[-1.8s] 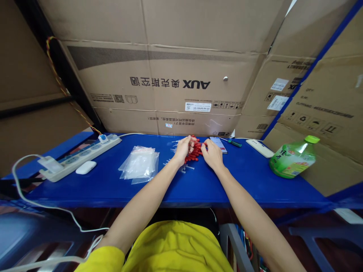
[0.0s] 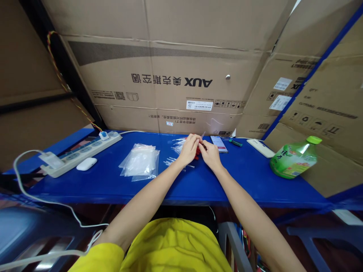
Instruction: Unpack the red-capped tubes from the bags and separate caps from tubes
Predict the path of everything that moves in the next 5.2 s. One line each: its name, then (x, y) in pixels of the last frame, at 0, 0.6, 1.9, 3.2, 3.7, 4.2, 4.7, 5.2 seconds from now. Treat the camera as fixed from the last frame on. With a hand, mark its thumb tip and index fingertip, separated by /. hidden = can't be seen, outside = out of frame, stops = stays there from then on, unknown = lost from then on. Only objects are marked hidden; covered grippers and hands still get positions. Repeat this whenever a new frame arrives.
left hand: (199, 139)/(202, 143) (197, 143)/(198, 147) (196, 136)/(185, 145) (199, 139)/(193, 147) (206, 150)/(204, 153) (206, 149)/(207, 153) (203, 148)/(204, 153) (206, 145)/(206, 146)
right hand: (199, 144)/(197, 147) (198, 145)/(196, 141) (196, 148)/(197, 147) (212, 135)/(206, 136) (220, 132)/(212, 140) (208, 139)/(207, 147) (208, 139)/(205, 148) (210, 139)/(205, 145)

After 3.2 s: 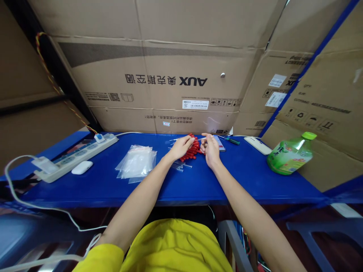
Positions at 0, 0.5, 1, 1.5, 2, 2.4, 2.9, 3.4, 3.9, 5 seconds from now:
left hand: (195, 138)/(190, 146) (203, 149)/(201, 152) (202, 148)/(204, 152) (200, 147)/(201, 152) (202, 144)/(203, 145) (196, 135)/(195, 139) (194, 141)/(192, 145) (194, 144)/(192, 150) (195, 144)/(192, 154) (189, 142)/(187, 148)
right hand: (209, 133)/(203, 135) (216, 130)/(209, 139) (205, 137)/(204, 145) (205, 138)/(202, 147) (206, 138)/(202, 144) (198, 142)/(196, 139) (196, 145)/(194, 144) (195, 149)/(195, 150) (195, 151)/(195, 149) (191, 150)/(192, 151)

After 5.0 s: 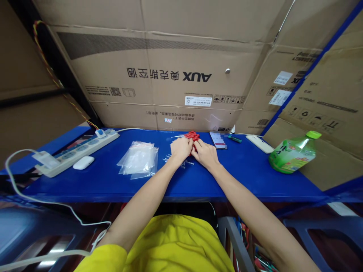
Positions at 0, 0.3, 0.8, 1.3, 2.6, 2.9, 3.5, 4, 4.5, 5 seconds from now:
right hand: (193, 147)/(194, 148) (195, 148)/(194, 147) (196, 148)/(194, 146) (192, 147)/(191, 144) (195, 148)/(194, 146) (195, 147)/(194, 147) (195, 143)/(195, 140) stops

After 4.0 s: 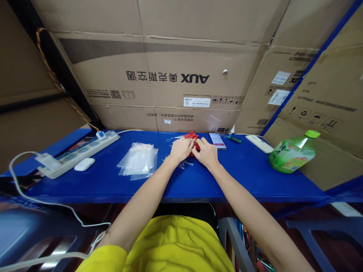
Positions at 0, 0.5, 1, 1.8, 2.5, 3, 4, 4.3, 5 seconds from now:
clear tube with red cap: hidden hidden hidden hidden hidden (192, 141) (192, 139) (194, 142) (185, 154)
left hand: (195, 140)/(192, 146) (196, 140)/(193, 148) (194, 138)/(192, 146) (198, 144)/(196, 148) (198, 144)/(196, 149) (192, 139)/(189, 147) (178, 126)/(184, 140) (186, 127)/(194, 140) (180, 153)/(181, 155)
right hand: (195, 146)/(195, 143) (197, 146)/(196, 144) (196, 144)/(194, 144) (199, 145)/(198, 144) (200, 145)/(197, 146) (195, 143)/(193, 145) (193, 143)/(192, 143) (198, 142)/(196, 141) (192, 154)/(191, 153)

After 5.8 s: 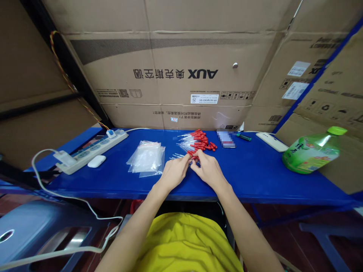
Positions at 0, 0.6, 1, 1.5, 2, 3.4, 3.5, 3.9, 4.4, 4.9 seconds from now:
clear tube with red cap: (191, 156) (192, 157) (191, 157) (191, 158) (191, 158) (192, 158) (193, 155) (198, 123) (194, 134) (195, 133)
left hand: (190, 162)/(190, 163) (191, 162)/(191, 164) (190, 161)/(189, 166) (191, 162)/(190, 161) (187, 164)/(188, 166) (190, 164)/(189, 168) (190, 161)/(189, 165) (195, 121)/(193, 130) (192, 133)/(190, 141) (195, 130)/(193, 141)
right hand: (193, 161)/(193, 159) (195, 161)/(193, 159) (197, 159)/(192, 157) (196, 155)/(193, 156) (193, 162)/(190, 160) (195, 163)/(192, 163) (195, 160)/(192, 160) (201, 126)/(197, 124) (196, 136)/(196, 137) (197, 136)/(197, 136)

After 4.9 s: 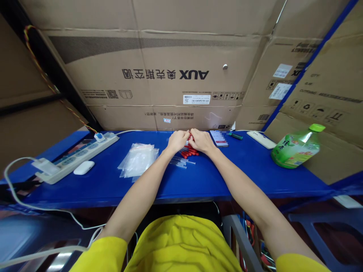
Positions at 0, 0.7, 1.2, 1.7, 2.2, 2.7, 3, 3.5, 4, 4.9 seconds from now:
left hand: (189, 131)/(187, 142) (187, 130)/(185, 141) (187, 131)/(186, 139) (190, 131)/(187, 137) (190, 132)/(189, 138) (191, 129)/(186, 142) (185, 125)/(184, 137) (189, 133)/(187, 137) (177, 154)/(177, 153) (179, 155)/(182, 151)
right hand: (191, 137)/(190, 136) (192, 136)/(189, 136) (190, 136)/(190, 136) (192, 137)/(189, 139) (192, 137)/(190, 141) (192, 131)/(198, 139) (192, 128)/(196, 137) (205, 135)/(204, 135) (208, 141)/(208, 142) (189, 141)/(188, 142)

